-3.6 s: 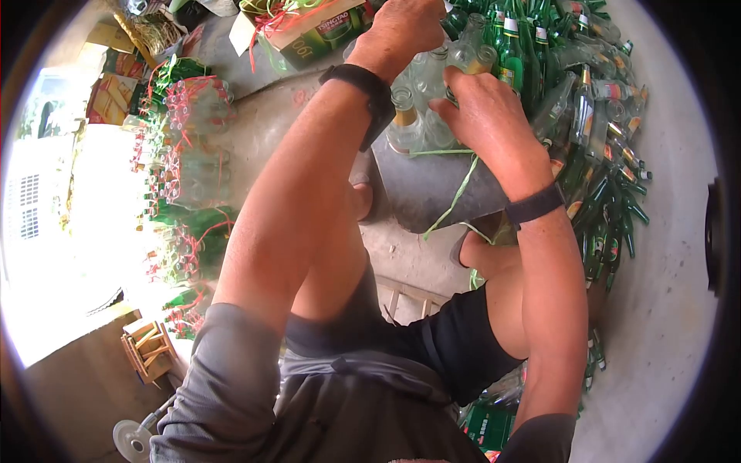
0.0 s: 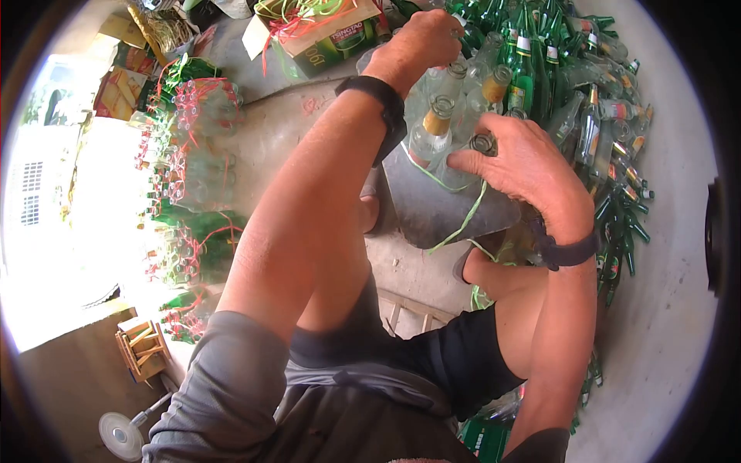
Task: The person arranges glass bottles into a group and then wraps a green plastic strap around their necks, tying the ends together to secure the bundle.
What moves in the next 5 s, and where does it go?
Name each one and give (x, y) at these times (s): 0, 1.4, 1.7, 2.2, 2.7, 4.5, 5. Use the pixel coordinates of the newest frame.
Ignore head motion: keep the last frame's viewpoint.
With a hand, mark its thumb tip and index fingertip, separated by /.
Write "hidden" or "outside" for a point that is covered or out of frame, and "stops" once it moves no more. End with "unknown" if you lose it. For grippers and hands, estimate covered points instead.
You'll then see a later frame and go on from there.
right hand: (466, 151)/(490, 144) (451, 84)/(463, 77) (457, 87)/(458, 73) (468, 98)/(469, 86) (459, 106)/(477, 96) unknown

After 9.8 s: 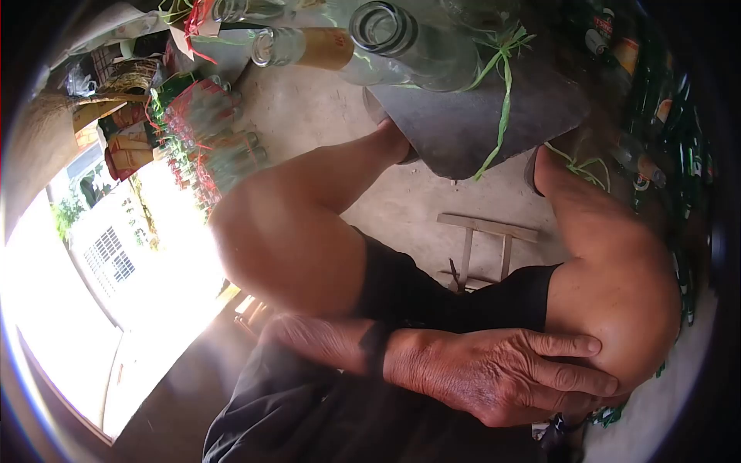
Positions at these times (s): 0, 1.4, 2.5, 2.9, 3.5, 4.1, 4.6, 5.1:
left hand: (562, 386)/(593, 384) (411, 402)/(419, 404) (417, 398)/(421, 393) (423, 404)/(423, 401) (415, 405)/(418, 403) (311, 335)/(308, 332) (280, 305)/(281, 303) (279, 297)/(281, 292)
right hand: (590, 327)/(609, 316) (605, 360)/(622, 337) (614, 357)/(624, 330) (618, 356)/(627, 329) (620, 356)/(631, 325) (613, 361)/(621, 337) (613, 356)/(629, 327) (621, 331)/(623, 322)

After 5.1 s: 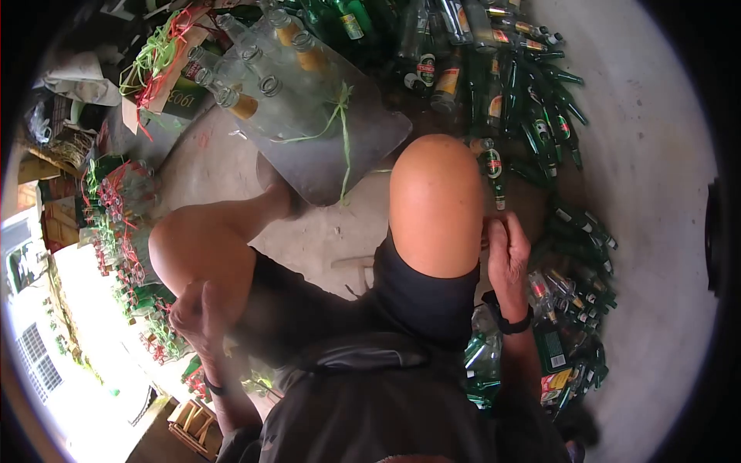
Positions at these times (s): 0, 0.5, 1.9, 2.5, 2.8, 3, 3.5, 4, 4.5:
clear glass bottle with gold neck foil and yellow label: (483, 154) (483, 146) outside outside (209, 21) (213, 31) (219, 33) (221, 36) (236, 47)
group of clear glass bottles tied with green strap: (278, 83) (278, 83) (278, 83) (274, 75) (274, 75) (275, 76) (266, 72) stops
left hand: (205, 281)/(206, 287) (217, 280)/(217, 289) (210, 168)/(207, 133) (244, 87)/(240, 53) (238, 86)/(242, 54) (236, 86)/(244, 54) (243, 91)/(244, 65) (264, 90)/(258, 54) (252, 93)/(253, 63)
right hand: (488, 223)/(488, 222) (478, 145)/(492, 133) unknown

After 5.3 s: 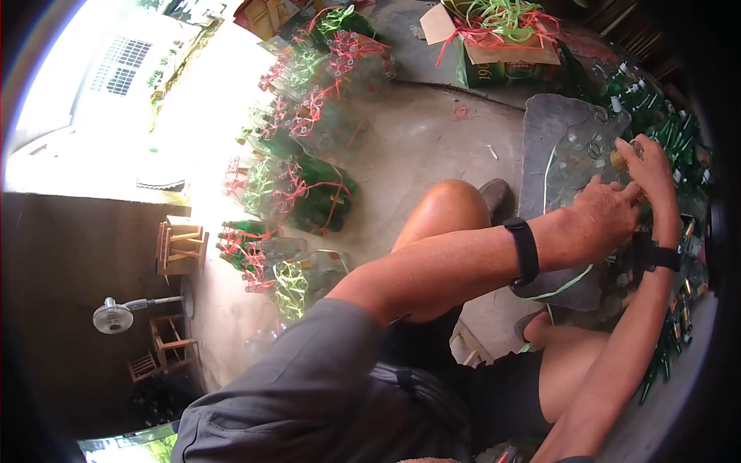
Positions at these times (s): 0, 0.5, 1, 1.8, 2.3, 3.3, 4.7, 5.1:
left hand: (609, 233)/(622, 214) (610, 240)/(620, 220) (616, 238)/(620, 222) (617, 240)/(621, 220) (619, 237)/(620, 220) (606, 242)/(613, 230) (602, 241)/(613, 226) (599, 237)/(611, 224)
right hand: (619, 140)/(634, 155) (626, 134)/(632, 156) (623, 137)/(631, 156) (620, 139)/(618, 154) (632, 143)/(624, 146) (623, 137)/(627, 155) stops

